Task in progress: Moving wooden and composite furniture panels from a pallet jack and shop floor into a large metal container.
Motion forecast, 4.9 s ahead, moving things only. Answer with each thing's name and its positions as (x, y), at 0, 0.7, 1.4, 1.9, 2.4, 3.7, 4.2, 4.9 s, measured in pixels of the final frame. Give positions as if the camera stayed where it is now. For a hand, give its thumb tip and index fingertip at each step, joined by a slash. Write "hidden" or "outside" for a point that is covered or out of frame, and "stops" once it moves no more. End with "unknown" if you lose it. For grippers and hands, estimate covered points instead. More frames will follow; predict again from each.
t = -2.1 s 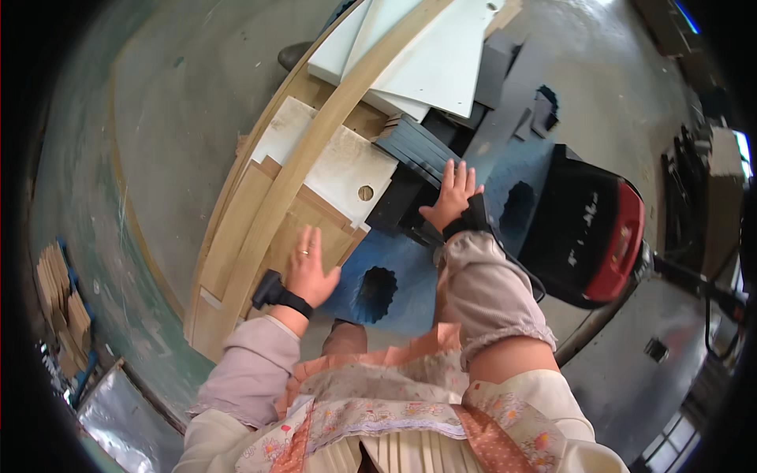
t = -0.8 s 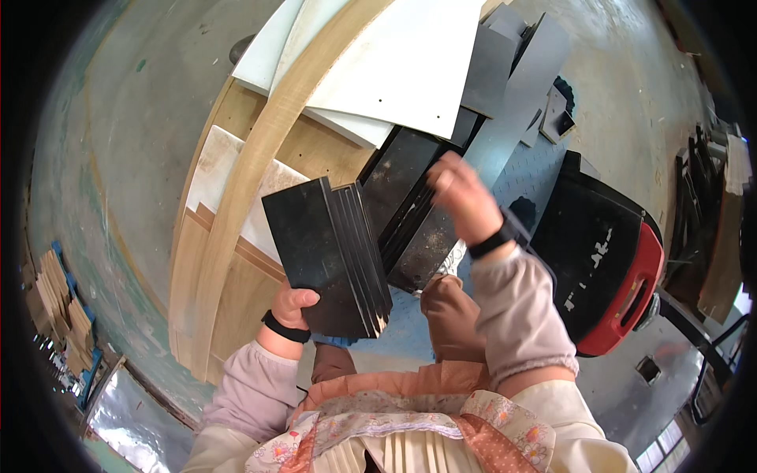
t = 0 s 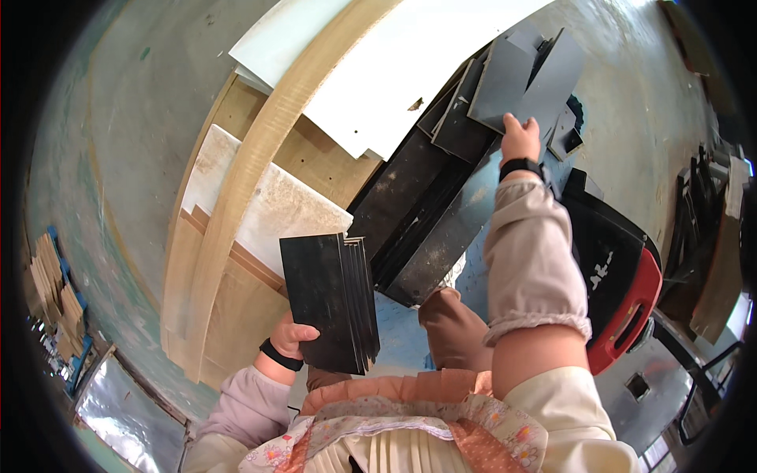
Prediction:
stack of short black panels: (326, 281) (331, 284) (321, 287) (306, 316) (321, 443) hidden hidden hidden
gray rectangular panel: (502, 85) (450, 115) (442, 116) (443, 267) outside hidden hidden hidden
right hand: (507, 113)/(524, 117) (448, 133)/(478, 134) (425, 131)/(464, 145) (438, 273)/(430, 249) (357, 467)/(368, 430) outside (439, 438)/(444, 425) (420, 332)/(426, 322)

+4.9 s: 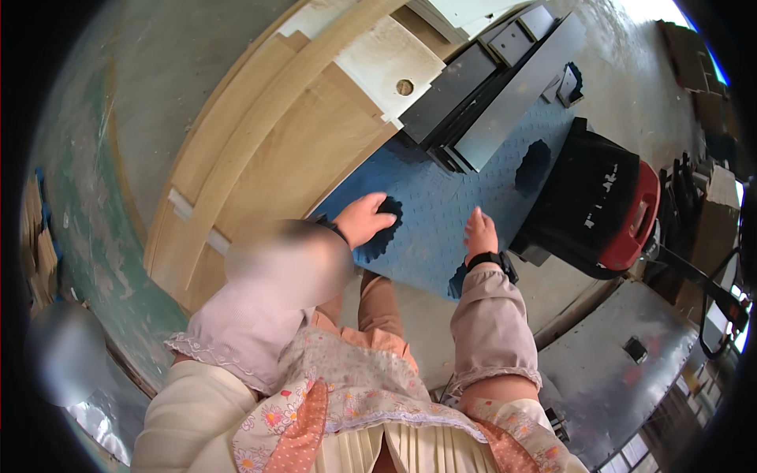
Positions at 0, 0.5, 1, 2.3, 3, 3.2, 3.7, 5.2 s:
bundle of long dark gray boards: (518, 97) (509, 104) (514, 124) outside outside hidden hidden hidden
left hand: (389, 217)/(381, 194) (442, 145)/(425, 152) (432, 197)/(418, 198) outside outside (530, 419)/(526, 411) (411, 389)/(400, 390) (334, 137)/(316, 91)
right hand: (474, 206)/(471, 209) (476, 149)/(465, 152) (456, 203)/(447, 191) outside outside outside (531, 446)/(538, 439) (440, 191)/(441, 197)

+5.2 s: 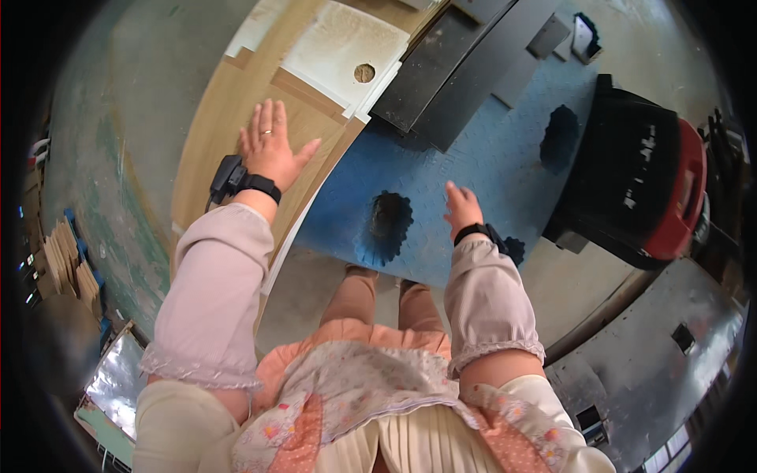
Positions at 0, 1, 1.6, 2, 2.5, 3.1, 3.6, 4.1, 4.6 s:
bundle of long black boards: (483, 71) (481, 75) (482, 84) (475, 91) (464, 92) (458, 96) (482, 102) (485, 90) (485, 92)
left hand: (312, 146)/(281, 105) (310, 164)/(279, 123) (309, 162)/(278, 122) unknown
right hand: (451, 184)/(458, 189) (473, 161)/(453, 143) (472, 134)/(451, 140) (470, 136)/(455, 139) (459, 135)/(444, 141) (452, 149)/(433, 141) (498, 136)/(491, 149) (468, 127)/(466, 125) (468, 135)/(466, 130)

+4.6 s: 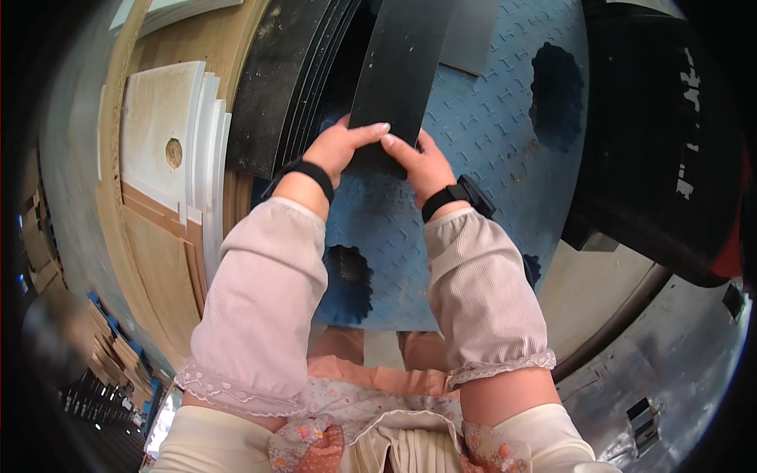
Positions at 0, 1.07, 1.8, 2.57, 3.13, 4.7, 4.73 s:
bundle of long black boards: (405, 59) (374, 183) hidden hidden hidden hidden hidden
left hand: (385, 127)/(376, 121) (328, 377)/(305, 316) outside unknown
right hand: (388, 139)/(394, 128) (398, 205)/(375, 192) unknown

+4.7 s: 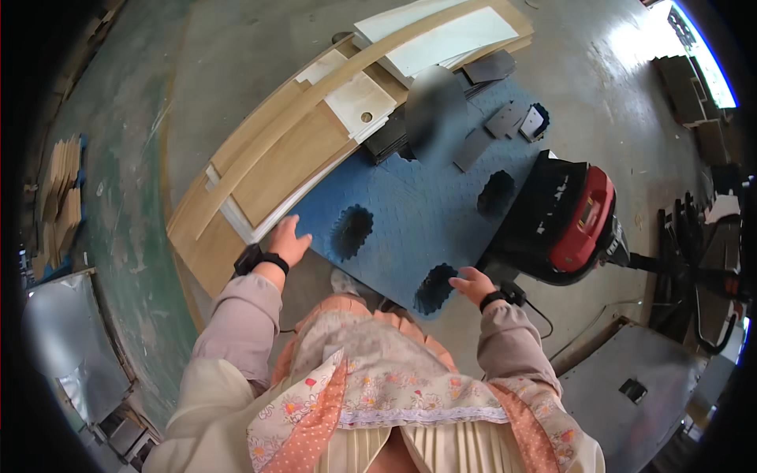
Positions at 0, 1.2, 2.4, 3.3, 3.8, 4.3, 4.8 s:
stack of dusty black boards and offcuts: (396, 132) (407, 111) (417, 227) (446, 293) outside hidden hidden
left hand: (313, 239)/(299, 218) (337, 154)/(331, 124) (390, 214)/(394, 218) (396, 271)/(401, 278) (484, 401)/(481, 409) outside outside
right hand: (453, 284)/(463, 273) (410, 143)/(417, 140) (379, 302)/(393, 281) (391, 382)/(408, 354) outside/(412, 471) outside outside

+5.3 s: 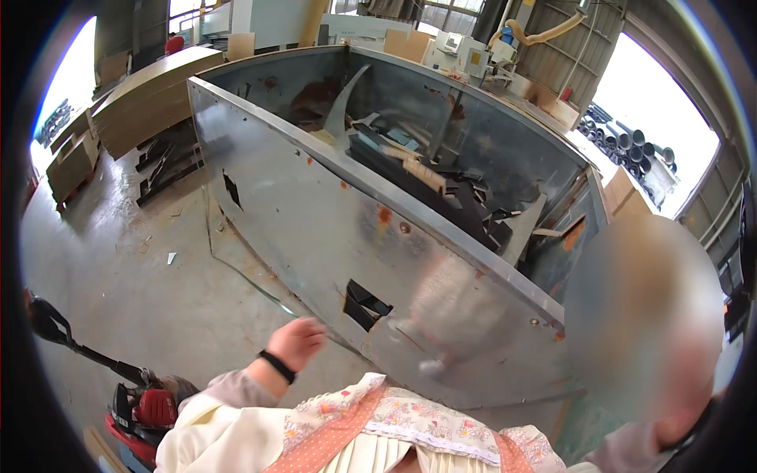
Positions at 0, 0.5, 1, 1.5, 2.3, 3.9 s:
left hand: (304, 328)/(310, 332) (308, 453)/(306, 452) unknown
right hand: (657, 378)/(677, 323) (453, 330)/(406, 292) outside outside outside outside

